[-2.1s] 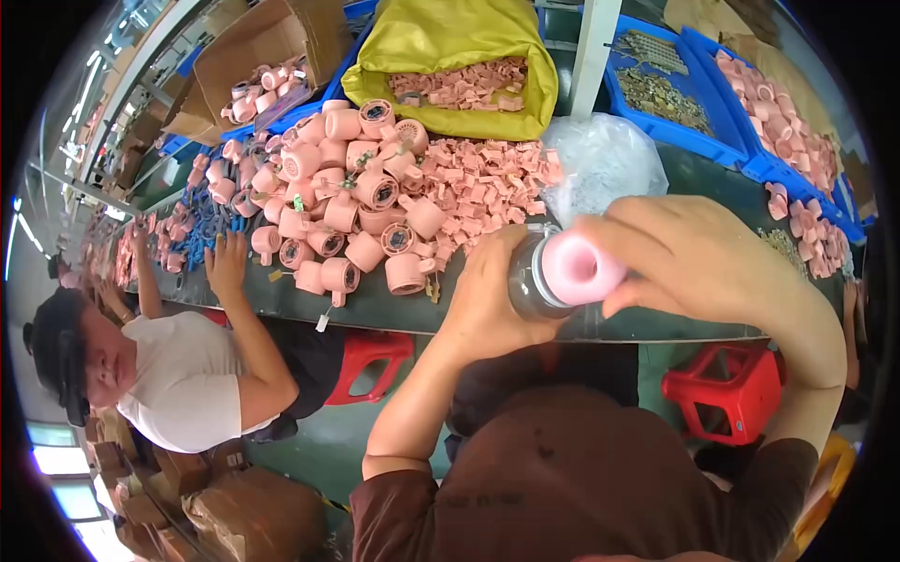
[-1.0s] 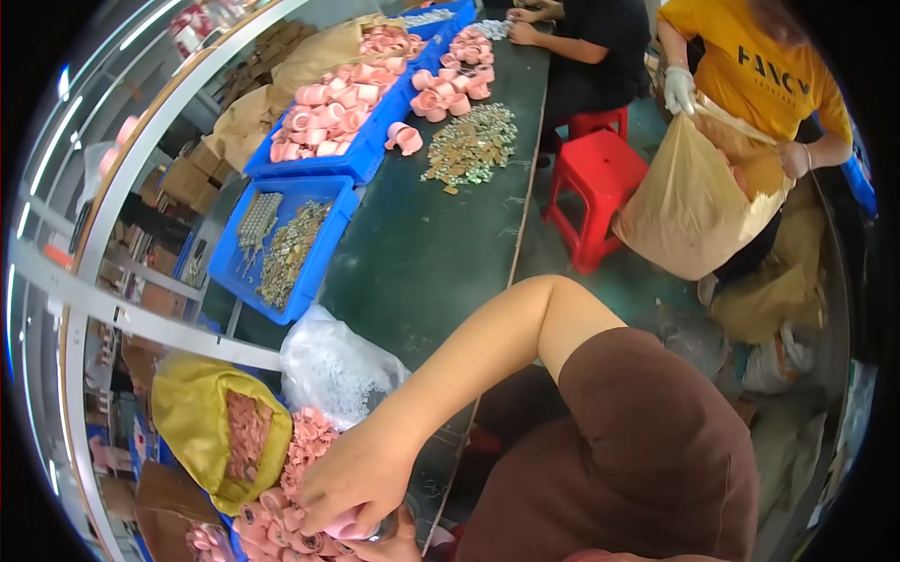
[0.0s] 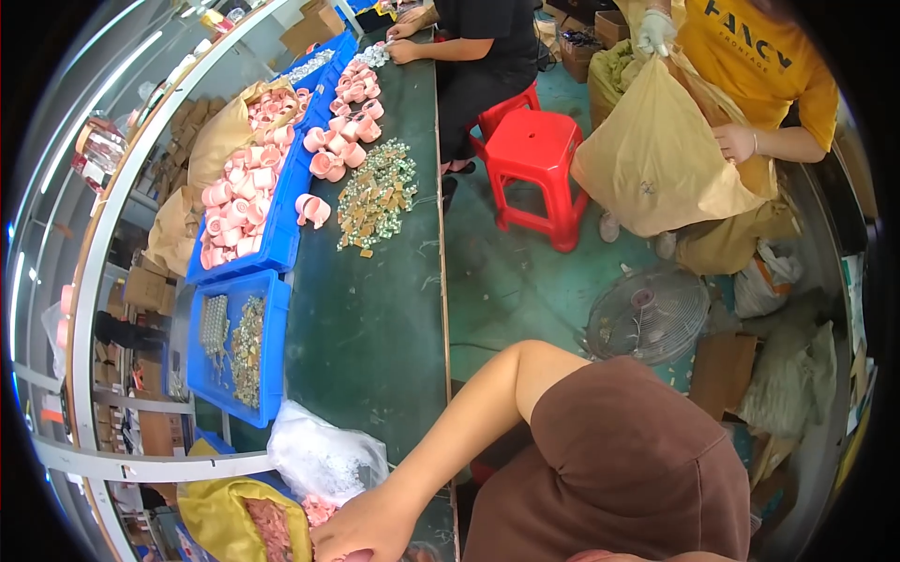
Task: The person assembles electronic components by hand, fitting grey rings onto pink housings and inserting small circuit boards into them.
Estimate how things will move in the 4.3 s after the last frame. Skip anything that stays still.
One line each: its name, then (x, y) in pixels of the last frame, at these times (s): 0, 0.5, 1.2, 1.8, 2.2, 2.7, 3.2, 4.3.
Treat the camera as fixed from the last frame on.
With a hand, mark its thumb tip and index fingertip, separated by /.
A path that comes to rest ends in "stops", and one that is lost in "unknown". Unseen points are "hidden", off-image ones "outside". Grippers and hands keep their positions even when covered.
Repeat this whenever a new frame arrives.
clear water bottle with pink lid: (394, 556) hidden hidden hidden hidden outside hidden hidden
left hand: (409, 544)/(346, 561) (383, 541)/outside (414, 544)/outside (395, 540)/outside (391, 545)/outside outside unknown
right hand: outside outside (351, 524)/(331, 505) (382, 427)/(384, 425) (389, 435)/(392, 430) (393, 422)/(396, 419) (400, 395)/(406, 394) (422, 384)/(427, 382)

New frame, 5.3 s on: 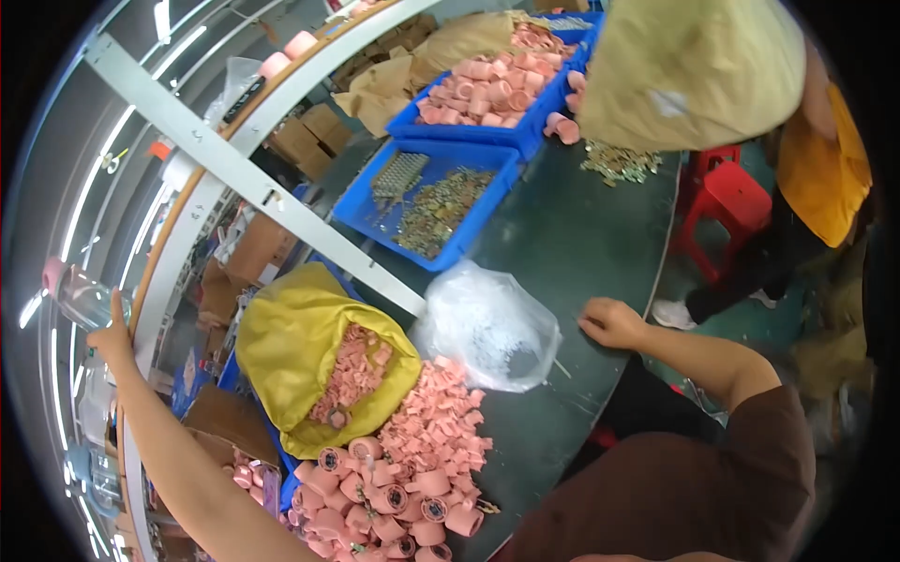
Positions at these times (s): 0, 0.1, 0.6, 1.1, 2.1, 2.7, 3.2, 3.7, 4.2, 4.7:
clear water bottle with pink lid: (87, 298) (114, 269) (121, 272) (121, 272) (121, 272) (121, 272) hidden hidden hidden hidden
left hand: (124, 300)/(101, 320) (145, 268)/(122, 301) (213, 302)/(166, 312) (403, 410)/(317, 391) (465, 500)/(451, 493) (483, 503)/(472, 496) (513, 454)/(499, 446) (514, 464)/(510, 457) (491, 510)/(483, 506) (479, 498)/(436, 518)
right hand: (584, 325)/(589, 323) (598, 322)/(602, 319) (567, 285)/(564, 277) (513, 236)/(487, 215) (513, 238)/(488, 216) (511, 239)/(496, 217) (486, 239)/(477, 224) (516, 234)/(492, 209) (509, 217)/(499, 203) (587, 334)/(575, 329)

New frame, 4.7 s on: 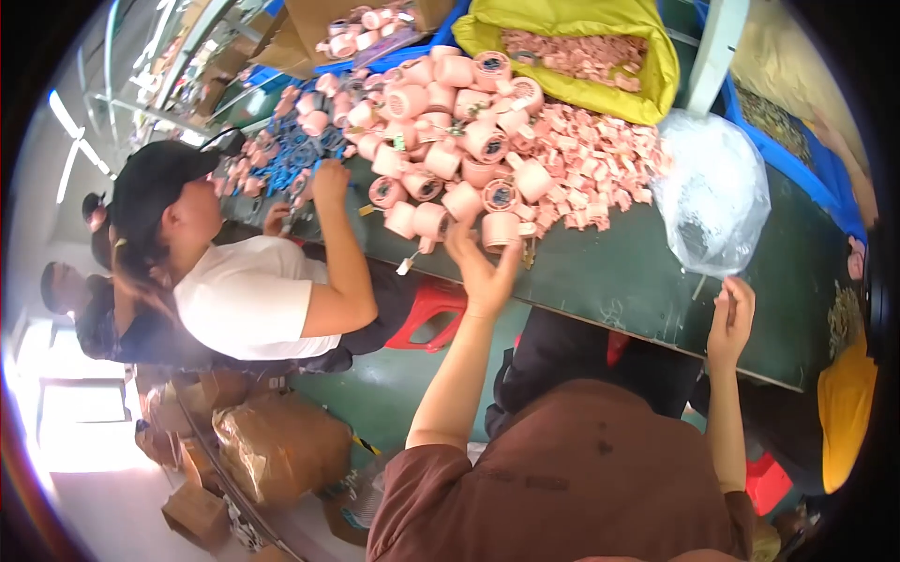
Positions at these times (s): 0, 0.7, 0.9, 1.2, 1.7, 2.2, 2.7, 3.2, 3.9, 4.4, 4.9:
pink housing with wired circuit board: (501, 230) (500, 224) (481, 235) (447, 239) (427, 240) (429, 227) (421, 213) (422, 223) (427, 222) (431, 220) (440, 225)
left hand: (517, 246)/(468, 215) (510, 233)/(477, 212) (492, 238)/(465, 218) (451, 246)/(430, 228) (445, 244)/(412, 229) (450, 226)/(391, 215) (453, 221)/(377, 189) (455, 248)/(386, 210) (450, 231)/(407, 208) (454, 227)/(410, 209) (461, 232)/(421, 216)
right hand: (727, 295)/(729, 281) (728, 289)/(725, 277) (724, 284)/(721, 273) (725, 278)/(721, 267) (724, 284)/(721, 274) (727, 291)/(724, 282) (723, 287)/(720, 280) (719, 295)/(717, 290) (704, 284)/(700, 276) (525, 167)/(509, 159) (342, 108)/(327, 97)

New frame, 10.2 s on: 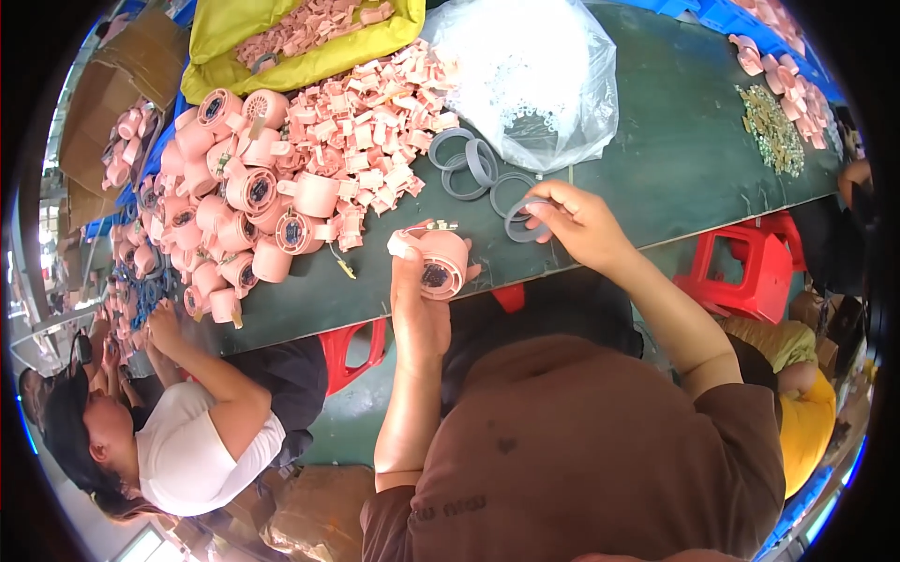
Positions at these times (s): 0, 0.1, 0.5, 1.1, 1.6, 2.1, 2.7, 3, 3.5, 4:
pink housing with wired circuit board: (437, 263) (436, 265) (446, 257) (468, 262) (487, 285) (470, 278) (470, 280) (453, 271) (428, 270) (444, 277)
grey plastic ring: (529, 219) (535, 216) (589, 206) (584, 193) (584, 193) (591, 190) (548, 241) (513, 246) (490, 248) (516, 269)
left hand: (403, 249)/(425, 227) (398, 247)/(426, 229) (425, 255)/(428, 221) (459, 278)/(446, 225) (467, 298)/(479, 246) (439, 282)/(455, 235) (435, 284)/(460, 235) (402, 271)/(448, 231) (375, 269)/(420, 229) (389, 265)/(445, 230)
right hand: (536, 208)/(531, 208) (548, 200)/(540, 195) (627, 229)/(596, 193) (484, 284)/(476, 228) (527, 243)/(518, 237) (595, 220)/(597, 211) (569, 264)/(555, 272) (553, 226)/(518, 264) (539, 227)/(497, 241) (525, 259)/(516, 221)

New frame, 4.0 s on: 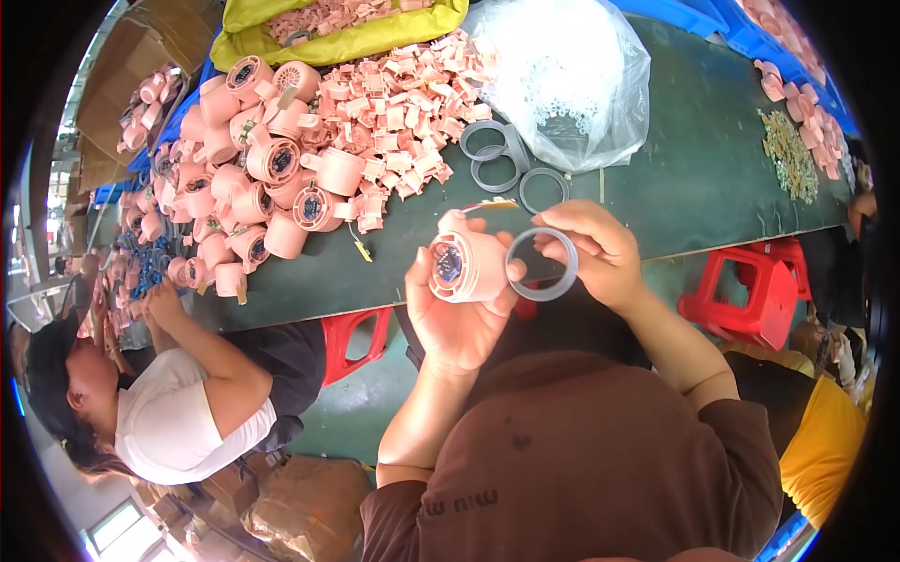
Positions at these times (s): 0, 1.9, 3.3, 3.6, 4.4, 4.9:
pink housing with wired circuit board: (467, 266) (490, 254) (528, 267) (527, 250) (529, 257) (555, 272)
grey plastic ring: (541, 263) (513, 250) (556, 278) (554, 267) (559, 273) (581, 288)
left hand: (411, 249)/(472, 218) (549, 283)/(474, 224) (562, 293)/(516, 241) (559, 287)/(490, 228) (552, 299)/(489, 240) (566, 302)/(524, 258)
right hand: (548, 255)/(544, 215) (528, 237)/(515, 202) (565, 183)/(508, 233) (589, 175)/(514, 224) (614, 171)/(519, 226) (621, 207)/(542, 256)

